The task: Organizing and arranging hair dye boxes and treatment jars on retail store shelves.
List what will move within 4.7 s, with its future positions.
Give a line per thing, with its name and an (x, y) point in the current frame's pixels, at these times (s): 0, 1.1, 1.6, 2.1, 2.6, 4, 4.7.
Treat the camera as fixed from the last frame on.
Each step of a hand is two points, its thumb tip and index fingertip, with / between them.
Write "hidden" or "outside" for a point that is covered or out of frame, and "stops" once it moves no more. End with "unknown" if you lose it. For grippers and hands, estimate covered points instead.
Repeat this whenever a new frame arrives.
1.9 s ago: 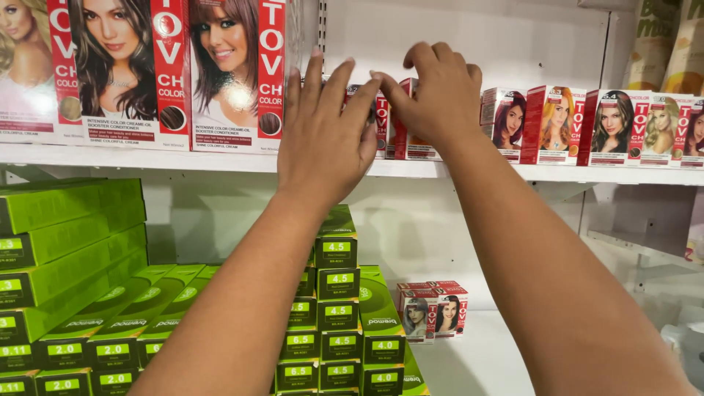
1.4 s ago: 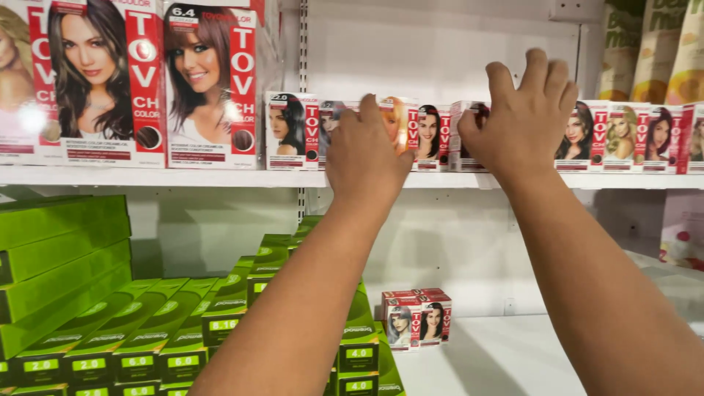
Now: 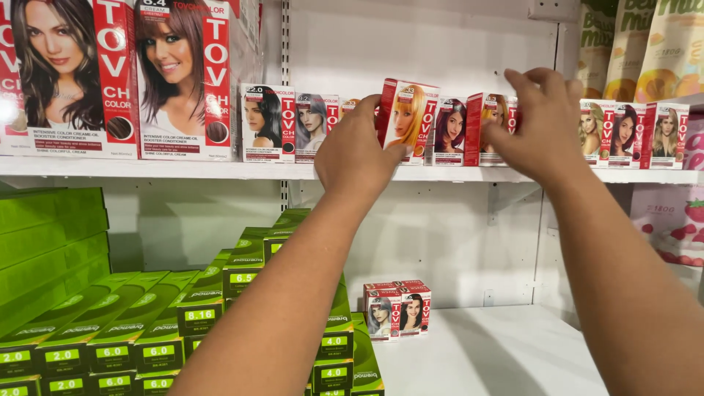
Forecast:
golden-orange hair dye box: (407, 119) (472, 299) (427, 333) (410, 328) (410, 317) (380, 330) (380, 330)
copper hair dye box: (487, 130) (528, 283) (456, 328) (438, 324) (433, 319) (412, 324) (412, 324)
left hand: (406, 151)/(376, 101) (471, 326)/(434, 253) (414, 330)/(399, 313) (397, 324)/(391, 306) (407, 323)/(398, 293) (250, 173)/(228, 102) (268, 178)/(243, 128)
right hand: (494, 123)/(509, 78) (506, 287)/(534, 258) (443, 334)/(468, 306) (443, 346)/(456, 323) (436, 334)/(456, 314) (297, 138)/(316, 62) (267, 133)/(299, 90)

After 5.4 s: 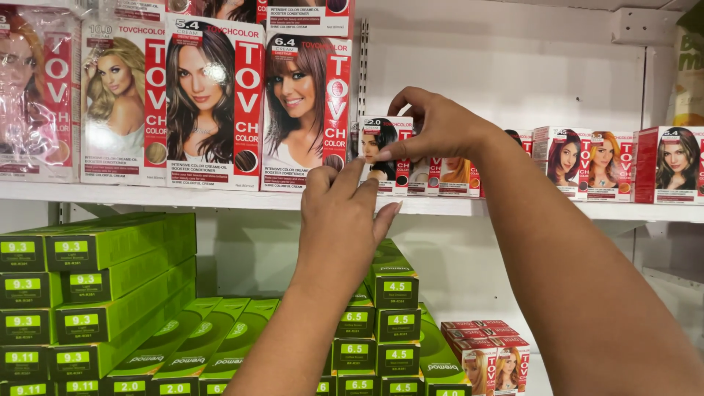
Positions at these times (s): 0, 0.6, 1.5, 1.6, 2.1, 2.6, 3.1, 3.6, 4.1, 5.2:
bunch of black hair dye boxes: (386, 154) (394, 144) (408, 123) (417, 116) (406, 140) (432, 119) (466, 128) (576, 203) outside outside
left hand: (394, 209)/(376, 172) (395, 210)/(379, 177) (396, 212)/(402, 147) (397, 214)/(399, 144) (398, 210)/(390, 141) (401, 211)/(381, 156) (415, 221)/(400, 167) (562, 269)/(487, 226) outside/(588, 334) outside/(514, 339)
right hand: (387, 159)/(395, 119) (396, 146)/(394, 106) (409, 117)/(413, 82) (415, 108)/(419, 76) (404, 134)/(408, 97) (440, 109)/(446, 76) (472, 126)/(486, 80) (593, 218)/(596, 150) outside/(606, 359) outside/(555, 364)

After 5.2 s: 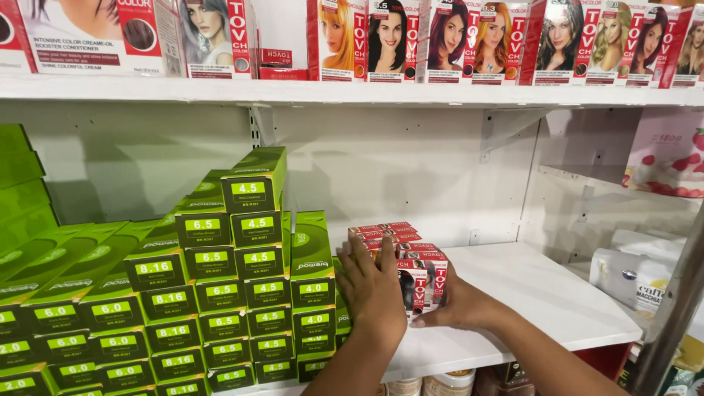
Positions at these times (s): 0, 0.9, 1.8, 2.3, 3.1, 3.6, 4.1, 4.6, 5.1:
bunch of black hair dye boxes: (416, 286) (395, 285) stops
bunch of grey hair dye boxes: (217, 35) (217, 35) (208, 44) (202, 40) outside outside (472, 199) (474, 259) (426, 243)
left hand: (400, 306)/(383, 234) (342, 250)/(310, 152) (202, 131)/(138, 3) (184, 130)/(144, 27) (185, 138)/(128, 1) (258, 185)/(157, 30) (453, 352)/(449, 268) (468, 349)/(444, 281) (437, 334)/(416, 273)
right hand: (416, 323)/(425, 252) (346, 195)/(367, 86) (155, 15)/outside (164, 32)/(191, 7) outside outside (503, 235)/(489, 136) (473, 280)/(469, 223) (427, 256)/(420, 217)

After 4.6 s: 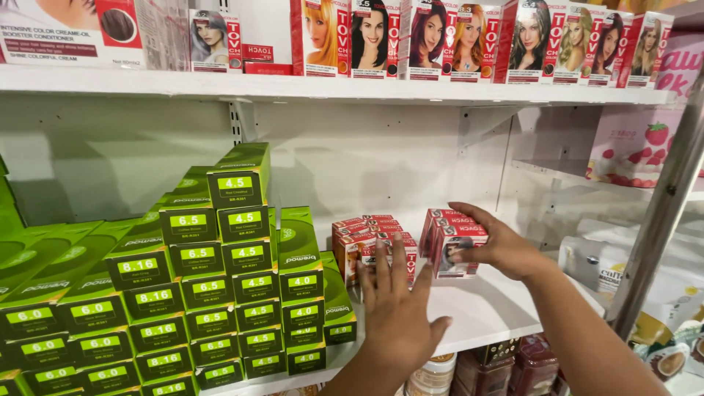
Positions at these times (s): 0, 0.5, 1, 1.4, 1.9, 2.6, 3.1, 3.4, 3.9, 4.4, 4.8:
bunch of grey hair dye boxes: (454, 242) (409, 230) (404, 240) stops
grey hair dye box: (217, 42) (217, 42) (217, 42) (217, 42) (217, 42) (211, 53) (209, 52) (208, 53) (196, 44) outside (365, 115)
left hand: (451, 323)/(428, 261) (422, 313)/(401, 257) (409, 296)/(410, 252) (395, 275)/(379, 223) (181, 149)/(138, 60) (126, 91)/outside (118, 91)/outside (120, 94)/outside (120, 92)/outside (122, 92)/outside (322, 236)/(274, 107)
right hand: (454, 261)/(450, 208) (409, 242)/(402, 205) (421, 228)/(412, 187) (385, 219)/(360, 194) (190, 36)/outside (172, 58)/(168, 4) (177, 59)/(183, 20) (175, 52)/(181, 7) (176, 42)/outside outside (374, 144)/(379, 63)

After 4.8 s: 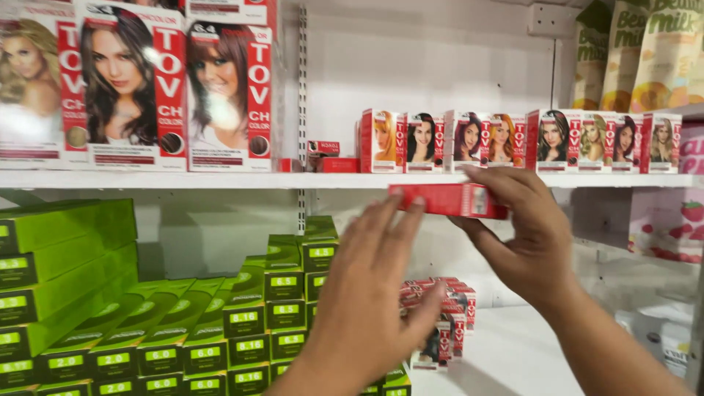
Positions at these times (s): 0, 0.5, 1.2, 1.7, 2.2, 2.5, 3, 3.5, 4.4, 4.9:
grey hair dye box: (449, 200) (519, 314) (479, 318) (475, 317) stops
black hair dye box: (339, 165) (339, 165) (339, 165) (339, 165) (339, 165) (339, 165) (339, 165) (339, 165) (353, 171) (332, 174)
left hand: (437, 284)/(410, 202) (520, 395)/(490, 319) outside/(474, 338) (503, 339)/(495, 277) (406, 155)/(373, 104) (399, 151)/(352, 118) (387, 152)/(361, 140) (399, 150)/(357, 147) (395, 171)/(354, 156) (376, 175)/(341, 165)
right hand: (460, 221)/(471, 174) (534, 319)/(529, 285) (488, 328)/(481, 296) (478, 280)/(481, 260) (437, 143)/(465, 68) (405, 142)/(427, 101) (406, 143)/(431, 111) (409, 140)/(430, 113) (410, 148)/(431, 114) (414, 148)/(430, 115)

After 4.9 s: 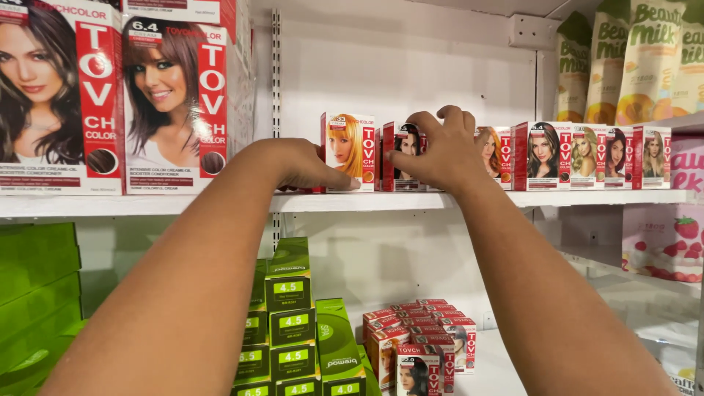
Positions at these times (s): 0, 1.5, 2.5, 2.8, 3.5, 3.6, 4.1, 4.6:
golden-orange hair dye box: (349, 152) (423, 179) (498, 366) (497, 366) (492, 346) stops
black hair dye box: (308, 187) (379, 217) (481, 369) (483, 366) (495, 377) (506, 382) (531, 331) (486, 307)
left hand: (351, 190)/(314, 178) (389, 245)/(369, 195) outside/(502, 366) outside/(503, 368) outside/(511, 388) outside/(512, 391) outside outside/(497, 391)
right hand: (393, 159)/(410, 123) (432, 176)/(443, 124) (490, 370)/(488, 339) (500, 380)/(513, 345) (528, 392)/(508, 356) (526, 393)/(509, 352) (550, 341)/(541, 313) (499, 315)/(495, 298)

